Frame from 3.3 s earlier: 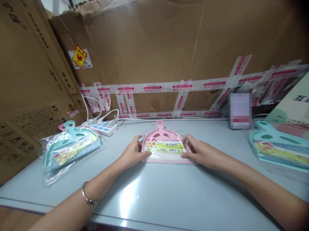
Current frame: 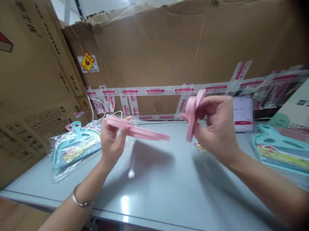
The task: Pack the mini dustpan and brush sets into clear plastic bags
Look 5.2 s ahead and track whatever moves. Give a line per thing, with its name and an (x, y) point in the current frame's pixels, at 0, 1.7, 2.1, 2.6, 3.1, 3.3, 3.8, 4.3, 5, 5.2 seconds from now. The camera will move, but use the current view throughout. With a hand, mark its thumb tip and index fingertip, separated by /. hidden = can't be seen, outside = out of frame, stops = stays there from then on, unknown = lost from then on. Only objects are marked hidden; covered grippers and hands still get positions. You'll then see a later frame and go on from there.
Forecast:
pink brush with white bristles: (193, 114) (184, 134) (184, 134) (184, 134) (184, 134) (184, 134) (184, 134) (184, 134) hidden hidden
teal mini dustpan: (281, 151) (204, 140) (153, 132) (165, 137) (167, 136) (162, 139) (152, 135) (152, 133) (169, 138) (171, 141)
teal brush with blue bristles: (280, 148) (201, 134) (150, 128) (162, 133) (164, 132) (160, 135) (150, 132) (150, 130) (170, 135) (171, 137)
yellow-green paper label: (283, 157) (210, 144) (159, 134) (169, 144) (172, 143) (177, 159) (187, 169) (225, 144) stops
clear plastic bag: (282, 155) (212, 145) (159, 133) (168, 135) (170, 132) (166, 134) (155, 133) (155, 130) (103, 120) (111, 127)
left hand: (135, 129)/(127, 124) (158, 142)/(156, 130) (142, 131)/(139, 126) (146, 130)/(142, 141) unknown
right hand: (182, 122)/(186, 112) (210, 122)/(218, 130) (182, 133)/(184, 135) (177, 139)/(175, 135) (182, 138)/(181, 130) (183, 137)/(179, 135) (174, 150)/(174, 143) (168, 144)/(171, 144) (187, 135)/(193, 132) (185, 136)/(191, 133)

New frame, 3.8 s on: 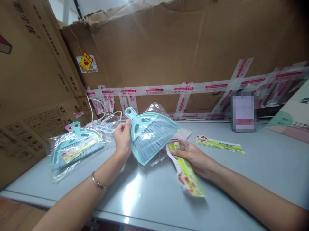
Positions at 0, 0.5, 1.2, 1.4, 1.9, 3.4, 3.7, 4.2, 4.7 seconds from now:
teal mini dustpan: (150, 135) (150, 134) (168, 138) (169, 141) (168, 143) (139, 126) (127, 122) (137, 128) (156, 145)
teal brush with blue bristles: (148, 132) (148, 130) (169, 135) (170, 138) (171, 140) (170, 135) (171, 136) (172, 139) (178, 133)
yellow-green paper label: (186, 170) (223, 144) stops
clear plastic bag: (154, 133) (153, 130) (101, 120) (117, 132) stops
left hand: (130, 119)/(129, 128) (129, 120)/(129, 129) (129, 119)/(124, 106) (127, 132)/(153, 114) (165, 158)/(168, 138) (144, 132)/(137, 127) (126, 121)/(123, 114) (113, 115)/(118, 109) (136, 123)/(143, 121)
right hand: (172, 150)/(173, 143) (166, 144)/(170, 144) (185, 135)/(192, 132) (184, 136)/(190, 133) (176, 154)/(169, 135) (176, 139)/(167, 136) (175, 141)/(168, 137) (178, 139)/(172, 133) (185, 142)/(170, 140)

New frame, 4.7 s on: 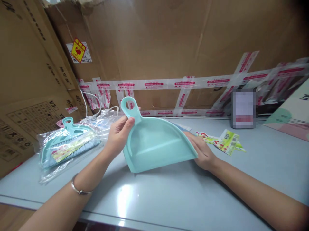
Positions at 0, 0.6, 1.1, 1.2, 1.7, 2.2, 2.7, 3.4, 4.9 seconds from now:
teal mini dustpan: (157, 142) (164, 134) (163, 142) (164, 142) (152, 122) (144, 119) (148, 125) (163, 148) (172, 154)
teal brush with blue bristles: (180, 129) hidden hidden hidden (175, 147) (195, 136) (233, 116) (171, 148) (170, 150)
left hand: (134, 118)/(141, 116) (145, 126)/(149, 117) (146, 129)/(153, 122) (145, 130)/(152, 121) (126, 116)/(129, 110) (118, 114)/(120, 106) (131, 117)/(134, 109) (158, 136)/(161, 125) (161, 139)/(165, 130)
right hand: (187, 139)/(170, 137) (181, 138)/(176, 137) (175, 146)/(166, 135) (176, 150)/(166, 144) (185, 153)/(171, 148) unknown

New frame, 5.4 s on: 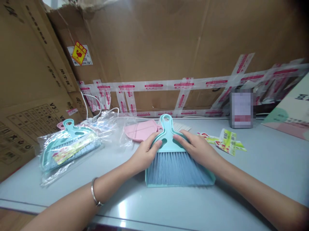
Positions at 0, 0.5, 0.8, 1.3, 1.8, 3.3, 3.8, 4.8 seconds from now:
teal mini dustpan: (175, 158) (175, 161) (174, 160) (169, 153) (168, 151) (169, 136) (172, 140) (173, 138)
teal brush with blue bristles: (172, 153) (172, 155) (172, 154) (167, 149) (166, 146) (166, 132) (169, 136) (171, 134)
yellow-green paper label: (228, 141) (228, 141) (228, 141) (228, 141) hidden (168, 139) (178, 145) (181, 143)
clear plastic bag: (115, 131) (115, 131) (115, 131) (115, 131) (115, 131) (115, 131) (112, 123) (163, 123)
left hand: (162, 141)/(165, 135) (162, 142)/(164, 139) (162, 141)/(164, 138) (159, 139)/(159, 135) (158, 138)/(158, 134) (159, 135)/(149, 123) (117, 131)/(118, 130) (163, 147)/(162, 150)
right hand: (173, 135)/(174, 141) (171, 137)/(169, 137) (172, 136)/(170, 139) (204, 124)/(207, 128) unknown

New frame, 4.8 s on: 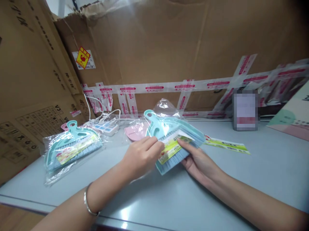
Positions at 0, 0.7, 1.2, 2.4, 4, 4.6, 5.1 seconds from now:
pink mini dustpan: (136, 132) (136, 132) (136, 132) (136, 132) (136, 132) (136, 132) (134, 143)
teal mini dustpan: (173, 140) (177, 134) (171, 138) (165, 135) hidden hidden hidden
teal brush with blue bristles: (170, 136) (175, 131) (169, 135) (165, 132) hidden hidden hidden
yellow-green paper label: (175, 146) (180, 138) (172, 143) (164, 134) hidden hidden hidden
clear plastic bag: (162, 125) (168, 117) (170, 128) (165, 133) hidden hidden hidden
left hand: (162, 149)/(161, 152) (140, 126)/(134, 118) (163, 148)/(158, 132) (154, 140)/(154, 134) (159, 147)/(162, 147) (157, 153)/(155, 154) (153, 146)/(139, 149)
right hand: (176, 139)/(174, 137) (182, 135)/(183, 132) (185, 132)/(184, 131) (177, 143)/(178, 140) unknown

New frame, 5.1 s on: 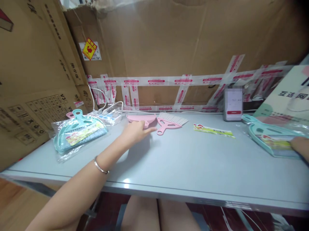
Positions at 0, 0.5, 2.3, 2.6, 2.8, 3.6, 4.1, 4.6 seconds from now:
pink mini dustpan: (141, 119) (136, 114) (168, 132) (161, 126) (149, 118) (168, 140) (172, 145) (171, 149)
pink brush with white bristles: (169, 123) (169, 123) hidden (170, 134) (167, 139) (165, 133) (168, 135) (165, 137)
left hand: (155, 128)/(143, 131) (129, 95)/(129, 83) (152, 131)/(150, 123) (145, 126)/(145, 120) (138, 122)/(138, 117) (162, 129)/(164, 122) (171, 144)/(170, 135) (167, 130)/(164, 127)

